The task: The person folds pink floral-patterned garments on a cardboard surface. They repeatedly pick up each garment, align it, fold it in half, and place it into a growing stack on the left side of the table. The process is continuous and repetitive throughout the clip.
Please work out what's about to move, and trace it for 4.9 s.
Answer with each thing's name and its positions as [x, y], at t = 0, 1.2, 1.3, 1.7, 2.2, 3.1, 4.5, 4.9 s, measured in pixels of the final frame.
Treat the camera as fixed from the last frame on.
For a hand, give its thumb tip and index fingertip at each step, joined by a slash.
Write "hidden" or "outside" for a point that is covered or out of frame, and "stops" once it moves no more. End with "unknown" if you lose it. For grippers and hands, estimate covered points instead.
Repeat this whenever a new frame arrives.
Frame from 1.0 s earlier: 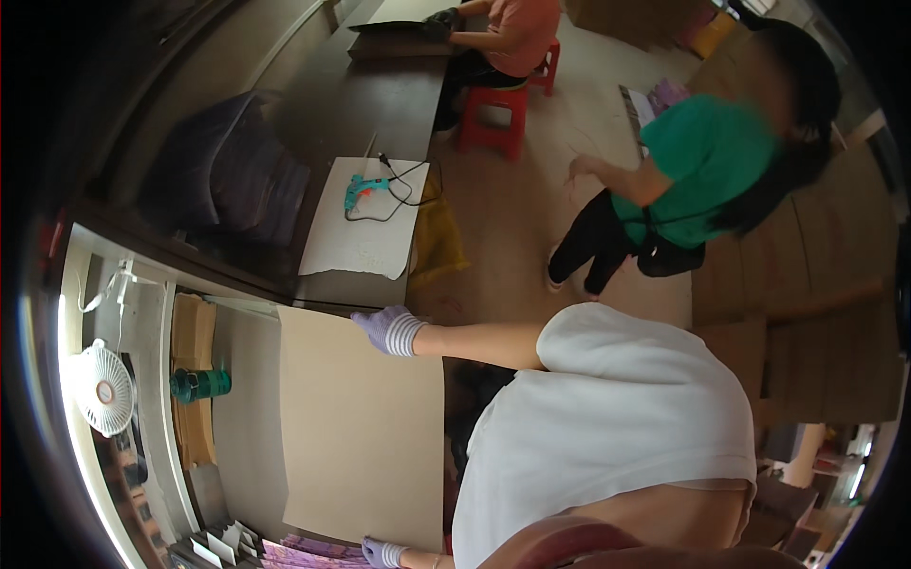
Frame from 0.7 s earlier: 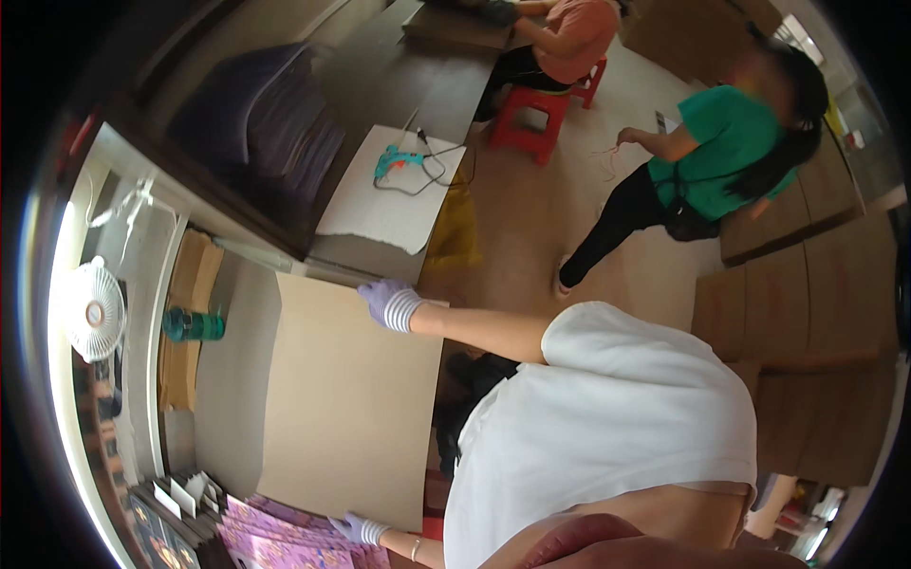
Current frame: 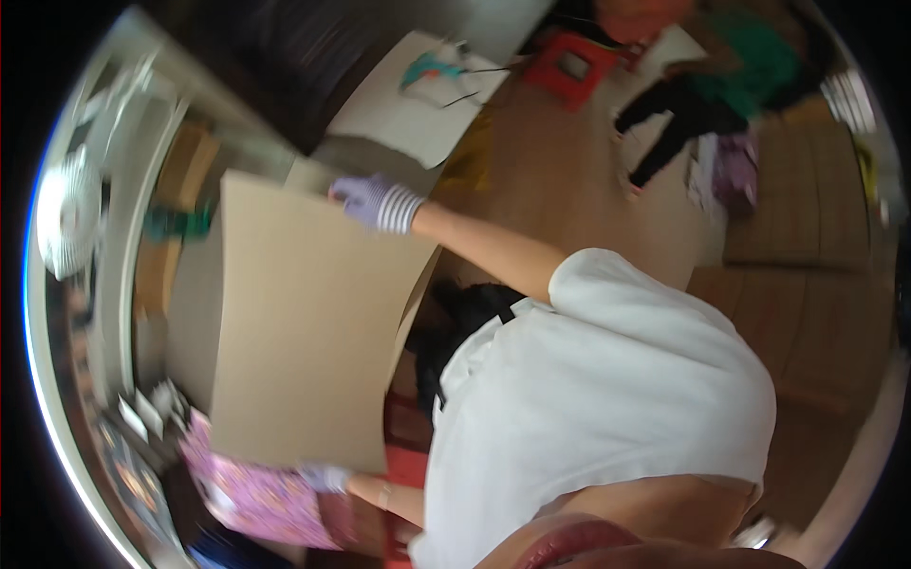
pink floral paper garment with tan backing: [310, 324] [311, 316] [319, 318] [296, 325] [300, 282] [334, 302] [354, 310] [353, 307]
left hand: [297, 456]/[292, 453] [307, 355]/[283, 355] [310, 341]/[286, 343] [287, 433]/[278, 419] [279, 383]/[253, 382] [300, 406]/[284, 395] [347, 314]/[309, 312] [347, 313]/[311, 312]
right hand: [352, 197]/[346, 187] [329, 273]/[312, 255] [323, 290]/[307, 273] [355, 206]/[348, 204] [330, 202]/[309, 174] [386, 288]/[356, 270] [357, 298]/[355, 291] [357, 300]/[353, 292]

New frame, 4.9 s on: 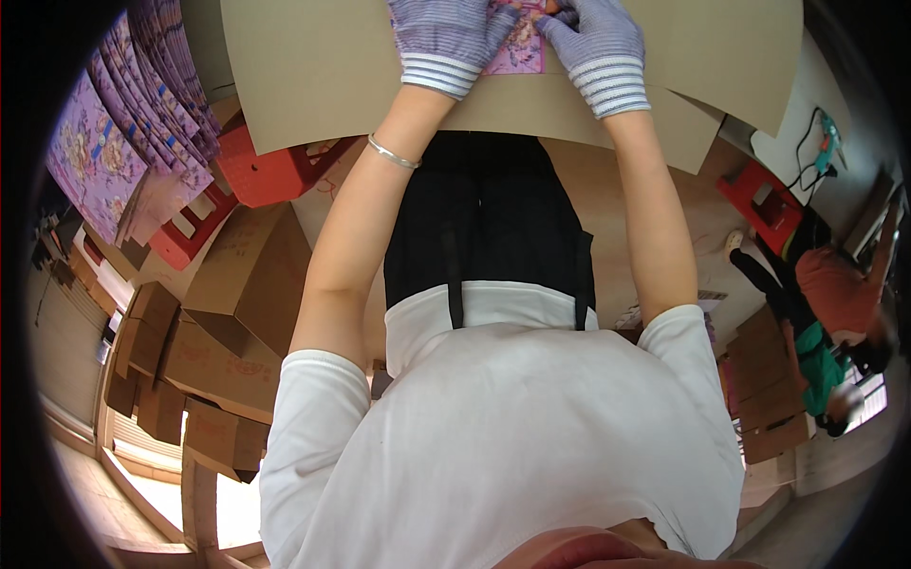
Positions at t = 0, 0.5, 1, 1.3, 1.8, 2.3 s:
pink floral paper garment with tan backing: [530, 21] outside outside outside outside outside
left hand: [511, 10]/outside [513, 61]/[532, 4] [478, 10]/outside unknown
right hand: [541, 22]/[558, 15] [539, 62]/[568, 27] [540, 75]/[564, 36] [541, 80]/[566, 43] [545, 72]/[565, 37] [549, 61]/[571, 30]

